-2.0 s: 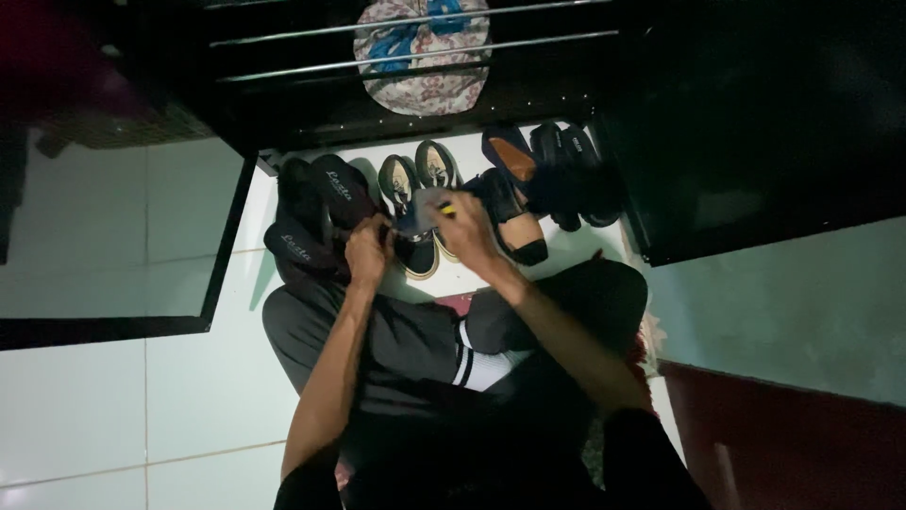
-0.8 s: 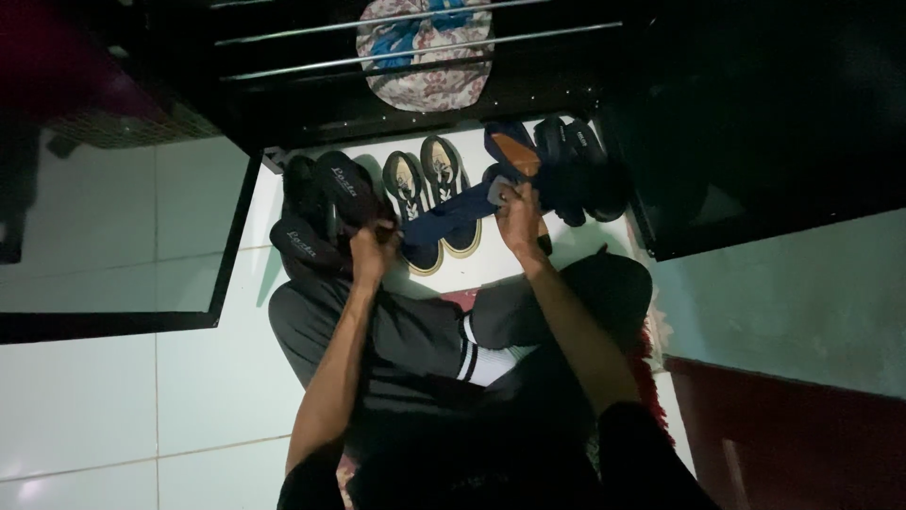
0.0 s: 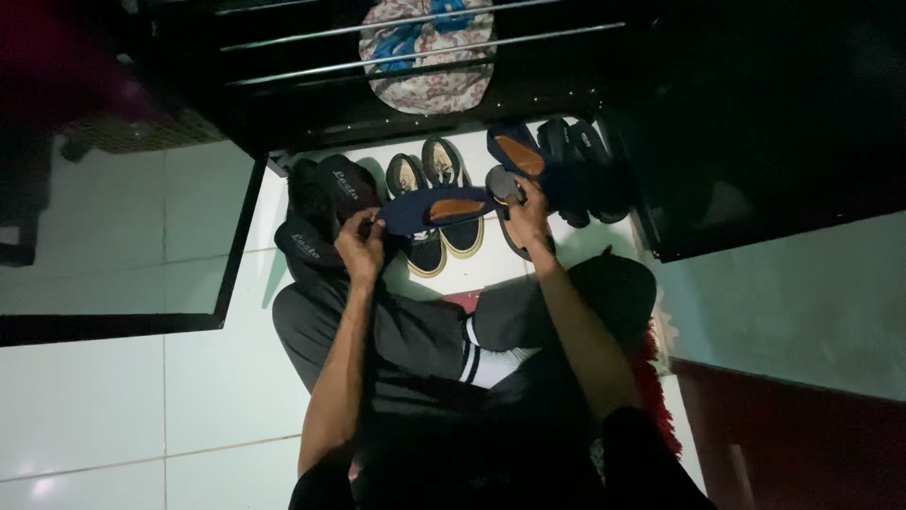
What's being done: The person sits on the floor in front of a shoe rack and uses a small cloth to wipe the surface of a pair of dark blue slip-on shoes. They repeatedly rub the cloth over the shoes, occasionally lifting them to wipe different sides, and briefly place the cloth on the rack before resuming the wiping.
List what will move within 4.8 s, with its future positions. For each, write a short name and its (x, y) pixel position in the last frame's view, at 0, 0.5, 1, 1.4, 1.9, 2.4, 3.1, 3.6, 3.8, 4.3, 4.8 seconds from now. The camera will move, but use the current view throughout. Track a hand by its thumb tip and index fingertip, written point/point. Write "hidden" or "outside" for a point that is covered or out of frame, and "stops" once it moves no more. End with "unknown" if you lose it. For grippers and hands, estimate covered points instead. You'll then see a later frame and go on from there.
navy slip-on shoe: (436, 210) (434, 205) (427, 213) (427, 210) (424, 207) (432, 209) (436, 206) (433, 207) (414, 208) (433, 205) (429, 209)
small gray and yellow cloth: (503, 184) (496, 185) (439, 197) (452, 205) (449, 205) (468, 193) (406, 202) (477, 184) (433, 191) (466, 191) (412, 207)
right hand: (510, 194)/(511, 172) (500, 199)/(497, 177) (451, 214)/(439, 199) (459, 220)/(449, 210) (457, 219)/(450, 203) (470, 211)/(470, 196) (415, 213)/(398, 204) (480, 205)/(477, 186) (443, 213)/(433, 195) (468, 215)/(462, 198) (421, 222)/(408, 213)

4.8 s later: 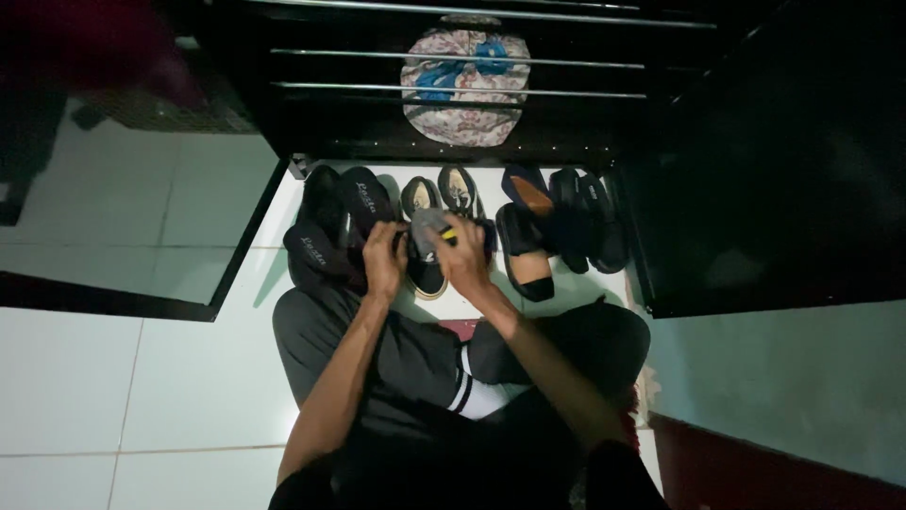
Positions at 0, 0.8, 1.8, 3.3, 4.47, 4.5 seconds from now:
small gray and yellow cloth: (432, 228) (486, 221) (480, 235) (490, 220) (450, 215) (448, 215)
right hand: (438, 243)/(427, 233) (489, 239)/(489, 221) (485, 250)/(475, 237) (500, 236)/(492, 213) (456, 237)/(446, 219) (452, 236)/(440, 219)

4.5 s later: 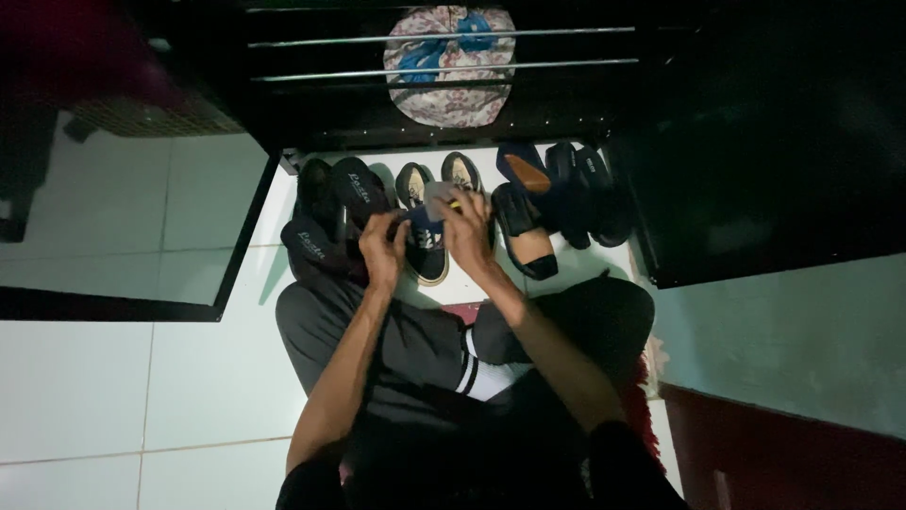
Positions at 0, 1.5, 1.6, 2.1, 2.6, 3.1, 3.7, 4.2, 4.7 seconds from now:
navy slip-on shoe: (425, 218) (456, 213) (460, 214) (481, 204) (475, 208) (460, 211) (459, 210) (459, 217) (444, 231)
small gray and yellow cloth: (442, 198) (480, 217) (484, 211) (446, 221) (445, 222) (501, 189) (505, 189) (484, 211) (461, 225)
left hand: (408, 221)/(403, 213) (430, 231)/(423, 221) (430, 236)/(418, 230) (421, 240)/(417, 232) (414, 237)/(411, 228) (413, 234)/(412, 226) (413, 235)/(412, 227) (414, 241)/(416, 234) (415, 253)/(420, 221)
right hand: (448, 220)/(434, 203) (485, 235)/(477, 216) (489, 230)/(481, 211) (456, 238)/(442, 228) (447, 234)/(444, 233) (506, 207)/(507, 195) (520, 201)/(517, 185) (483, 232)/(486, 226) (469, 241)/(464, 226)

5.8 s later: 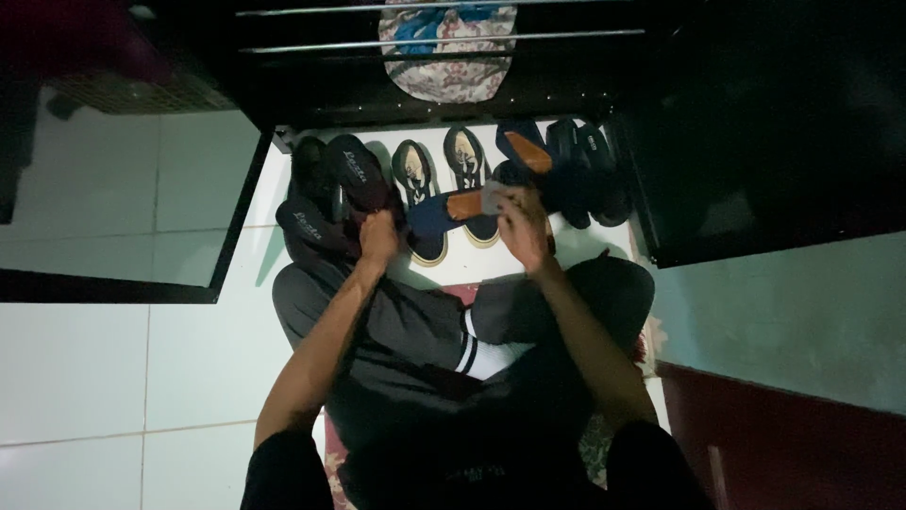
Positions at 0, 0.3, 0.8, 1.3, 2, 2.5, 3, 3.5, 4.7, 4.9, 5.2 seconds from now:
navy slip-on shoe: (452, 210) (450, 210) (451, 204) (448, 207) (452, 209) (438, 194) (434, 186) (430, 178) (440, 199) stops
small gray and yellow cloth: (494, 197) (475, 215) (476, 203) (477, 215) (501, 190) (485, 192) (442, 214) (461, 241) stops
left hand: (385, 222)/(388, 233) (392, 210)/(403, 214) (408, 218)/(405, 210) (402, 207)/(400, 202) (393, 213)/(391, 200) (374, 207)/(374, 197) (373, 198)/(370, 196) (406, 227)/(406, 225) (443, 240)/(436, 227) (436, 238)/(428, 229) (441, 231)/(430, 224)
right hand: (500, 215)/(496, 200) (482, 232)/(475, 222) (479, 218)/(478, 206) (495, 220)/(475, 206) (500, 205)/(498, 182) (487, 208)/(484, 191) (453, 232)/(445, 221) (448, 221)/(453, 209) (452, 231)/(463, 216) (450, 230)/(459, 215) (451, 224)/(464, 211)

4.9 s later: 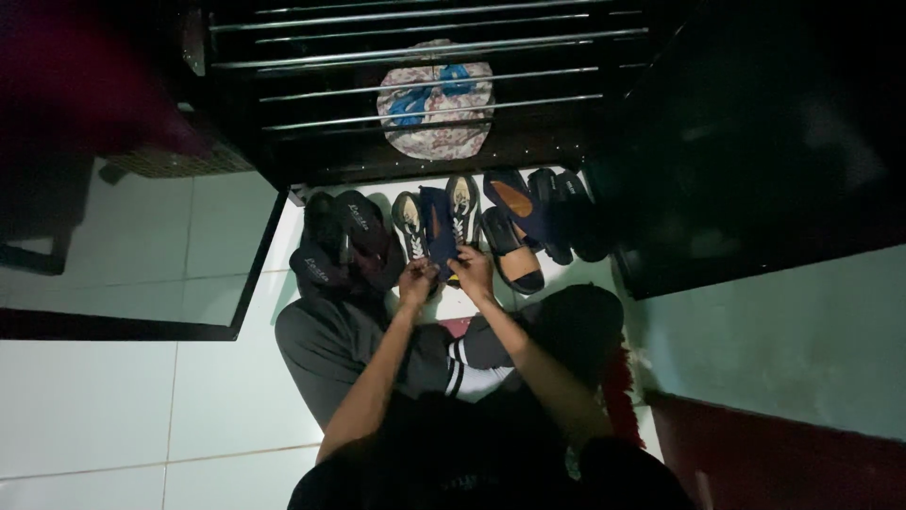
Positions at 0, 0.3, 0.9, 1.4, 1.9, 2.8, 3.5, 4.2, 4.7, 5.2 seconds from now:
navy slip-on shoe: (439, 229) (442, 231) (472, 204) (550, 131) outside outside outside outside hidden hidden
left hand: (437, 267)/(430, 259) (441, 260)/(431, 254) (472, 250)/(454, 231) (533, 200)/(512, 166) (617, 30)/outside outside outside outside (586, 66)/(573, 73) (512, 197)/(502, 203)
right hand: (449, 259)/(458, 245) (450, 253)/(462, 242) (485, 243)/(496, 225) (553, 195)/(573, 171) (646, 22)/outside outside outside outside (602, 79)/(593, 72) (541, 190)/(537, 186)

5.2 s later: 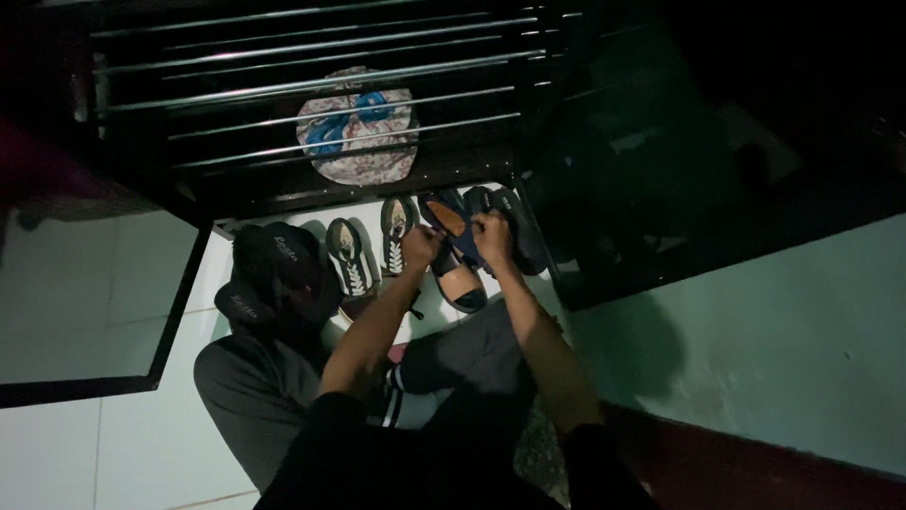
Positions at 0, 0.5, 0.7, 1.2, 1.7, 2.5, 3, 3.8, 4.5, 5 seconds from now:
navy slip-on shoe: (457, 229) (455, 228) (458, 233) (417, 250) (367, 261) (370, 260) stops
left hand: (445, 229)/(436, 235) (452, 230)/(446, 234) (448, 234)/(442, 236) (401, 248)/(396, 242) (347, 259)/(341, 265) (366, 303)/(367, 302) (393, 289)/(384, 281) (361, 294)/(357, 282) (381, 300)/(371, 281) (387, 308)/(381, 294)
right hand: (473, 220)/(469, 217) (464, 223)/(469, 219) (464, 229)/(469, 224) (431, 253)/(436, 248) (398, 272)/(394, 261) (397, 303)/(397, 288) (399, 290)/(405, 275) (423, 271)/(420, 260) (422, 286)/(420, 268) (404, 293)/(404, 278)

